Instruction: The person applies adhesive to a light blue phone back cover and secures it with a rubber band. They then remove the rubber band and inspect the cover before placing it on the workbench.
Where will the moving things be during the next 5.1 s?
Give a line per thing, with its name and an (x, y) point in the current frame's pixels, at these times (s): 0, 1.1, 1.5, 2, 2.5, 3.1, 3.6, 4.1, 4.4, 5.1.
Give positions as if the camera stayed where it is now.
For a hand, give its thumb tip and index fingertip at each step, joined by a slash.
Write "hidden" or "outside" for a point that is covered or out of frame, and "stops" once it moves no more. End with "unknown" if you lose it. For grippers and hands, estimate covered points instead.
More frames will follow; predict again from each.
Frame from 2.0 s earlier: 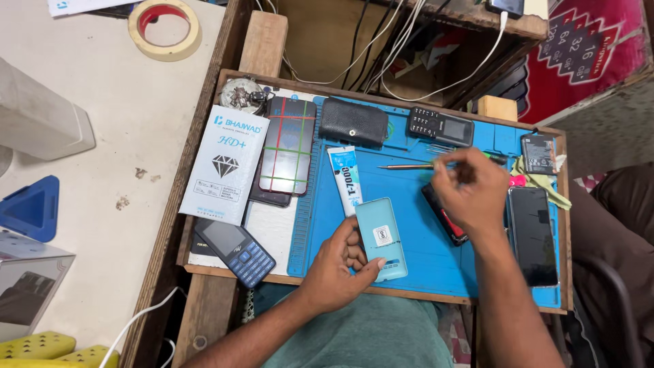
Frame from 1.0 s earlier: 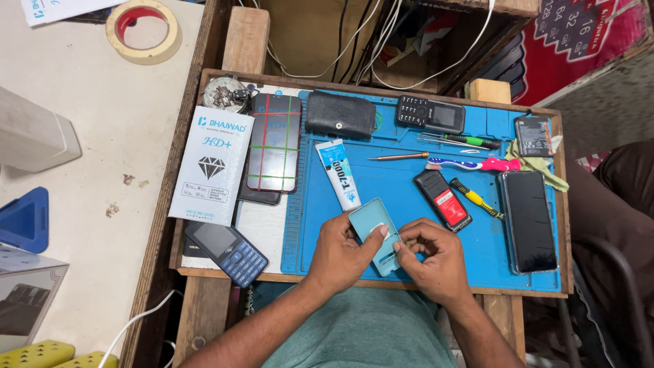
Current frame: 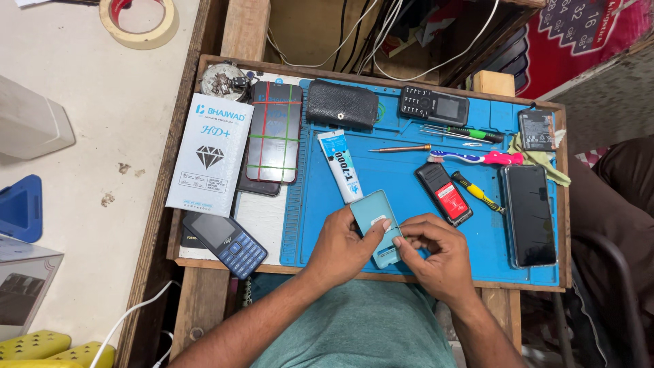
light blue phone back cover: (379, 228) (388, 218) (388, 219) (384, 219) (359, 231) (410, 239) (406, 238) (405, 240) (393, 239) (361, 241)
green rubber band: hidden hidden hidden hidden (429, 218) (429, 234) (422, 228) (421, 228) (439, 218) (435, 282)
left hand: (386, 224)/(382, 224) (389, 242)/(381, 177) (390, 243)/(381, 180) (384, 244)/(374, 179) (353, 265)/(367, 175) (415, 264)/(399, 194) (410, 260)/(401, 195) (409, 261)/(402, 195) (400, 265)/(387, 188) (358, 272)/(372, 189)
right hand: (397, 241)/(397, 234) (403, 237)/(404, 223) (402, 235)/(403, 215) (399, 241)/(402, 215) (431, 229)/(433, 210) (431, 250)/(427, 228) (424, 239)/(422, 228) (425, 233)/(421, 229) (447, 226)/(443, 215) (404, 312)/(397, 306)

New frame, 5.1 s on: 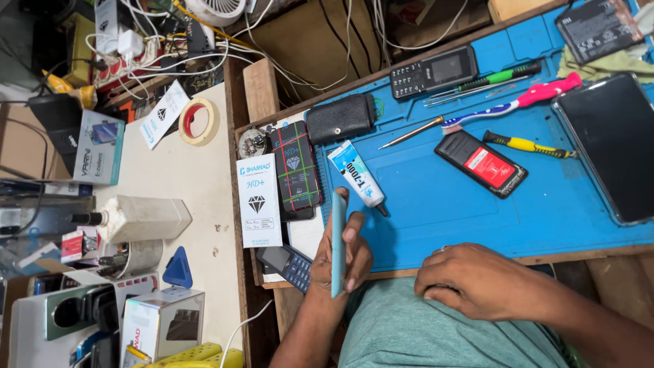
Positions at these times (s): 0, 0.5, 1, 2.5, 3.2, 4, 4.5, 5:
light blue phone back cover: (338, 243) (375, 231) (388, 220) (392, 224) (401, 218) (406, 225) (412, 232) (413, 232)
green rubber band: (447, 264) (452, 324) (437, 238) (398, 217) (401, 225) (406, 237) (413, 243) (417, 242)
left hand: (336, 274)/(345, 190) (386, 255)/(354, 186) (399, 248)/(365, 176) (401, 249)/(362, 178) (385, 242)/(372, 209) (390, 256)/(381, 221) (403, 269)/(404, 241) (404, 268)/(407, 244)
right hand: (423, 301)/(417, 295) (453, 329)/(448, 325) (431, 277)/(432, 205) (455, 234)/(440, 202) (447, 227)/(451, 215) (434, 250)/(441, 203) (434, 258)/(435, 217) (439, 260)/(441, 218)

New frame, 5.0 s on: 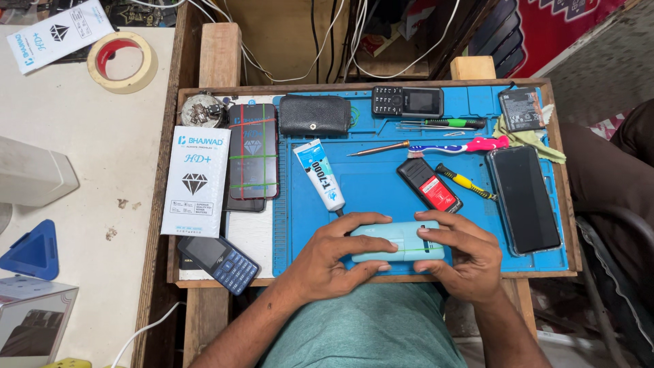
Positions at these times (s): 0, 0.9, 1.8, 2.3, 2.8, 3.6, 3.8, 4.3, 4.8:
light blue phone back cover: (398, 241) (397, 242) (399, 241) (398, 241) (395, 242) (394, 247) (390, 247) (390, 251) (389, 254)
left hand: (387, 273)/(393, 251) (397, 276)/(395, 240) (397, 273)/(394, 247) (397, 275)/(395, 249) (396, 274)/(392, 249) (389, 257)/(388, 241) (379, 239)/(387, 233) stops
right hand: (415, 268)/(421, 232) (421, 262)/(421, 234) (422, 262)/(422, 238) (423, 264)/(421, 236) (415, 266)/(417, 239) (424, 239)/(423, 227) (427, 232)/(424, 226) (419, 230)/(416, 227) (413, 234)/(410, 231)

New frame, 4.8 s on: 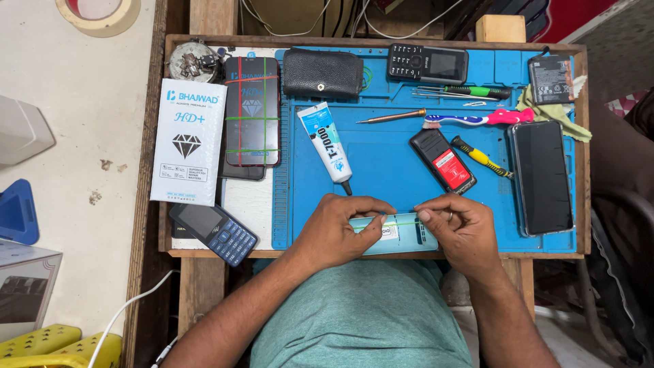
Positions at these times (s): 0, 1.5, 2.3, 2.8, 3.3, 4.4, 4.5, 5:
light blue phone back cover: (395, 233) (400, 216) (401, 222) (400, 224) (395, 225) (396, 224) (395, 221) (405, 222)
green rubber band: (401, 224) (400, 215) (394, 217) (393, 219) (388, 219) (388, 219) (390, 216) (408, 225)
left hand: (384, 221)/(392, 212) (394, 235)/(394, 207) (394, 226)/(392, 199) (392, 228)/(383, 200) (396, 224)/(387, 190) (396, 224)/(386, 190) (395, 223)/(385, 190) (387, 234)/(394, 222)
right hand: (421, 213)/(419, 210) (431, 213)/(439, 200) (414, 217)/(416, 205) (412, 217)/(415, 208) (408, 219)/(411, 209) (406, 219)/(408, 210) (408, 218)/(409, 206) (429, 218)/(433, 215)

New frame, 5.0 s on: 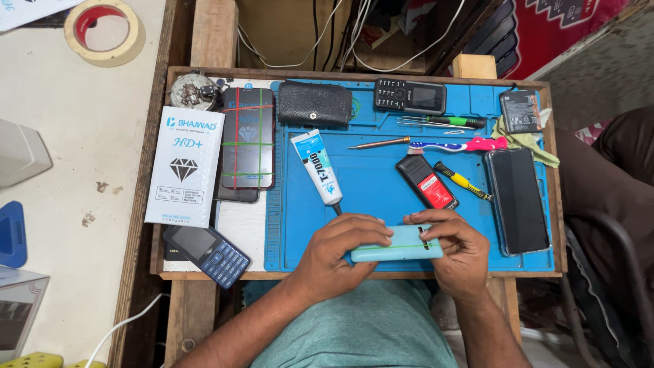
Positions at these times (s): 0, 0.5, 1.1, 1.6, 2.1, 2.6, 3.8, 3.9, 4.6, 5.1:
light blue phone back cover: (396, 243) (397, 248) (394, 255) (393, 254) (391, 253) (383, 241) (391, 239) stops
green rubber band: (400, 246) (399, 257) (401, 262) (397, 261) (389, 251) (382, 236) (395, 234) (396, 235) stops
left hand: (379, 255)/(386, 243) (395, 279)/(398, 246) (388, 284)/(394, 255) (389, 283)/(389, 251) (387, 275)/(390, 241) (385, 271)/(381, 221) (375, 257)/(384, 238) (375, 257)/(384, 237) (377, 264)/(388, 244) (384, 262)/(388, 232)
right hand: (419, 239)/(423, 237) (420, 241)/(425, 245) (407, 253)/(416, 251) (406, 254)/(416, 250) (413, 251)/(417, 239) (420, 226)/(408, 211) (410, 264)/(402, 241) stops

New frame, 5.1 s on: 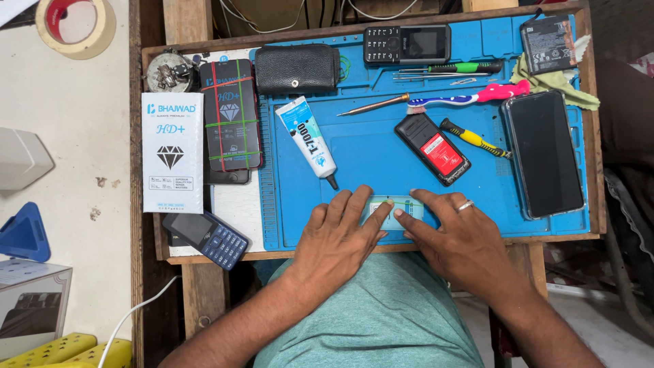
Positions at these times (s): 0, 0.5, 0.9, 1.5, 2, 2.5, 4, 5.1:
left hand: (380, 234)/(383, 203) (371, 235)/(386, 210) (373, 242)/(385, 224) (381, 234)/(388, 203) (376, 238)/(385, 199) (376, 242)/(379, 205) (386, 242)/(385, 205) (376, 231)/(389, 206)
right hand: (409, 237)/(396, 212) (408, 236)/(397, 213) (405, 238)/(397, 216) (407, 234)/(398, 212) (406, 237)/(400, 215) (406, 240)/(401, 217) (410, 236)/(418, 217) (419, 232)/(415, 214)

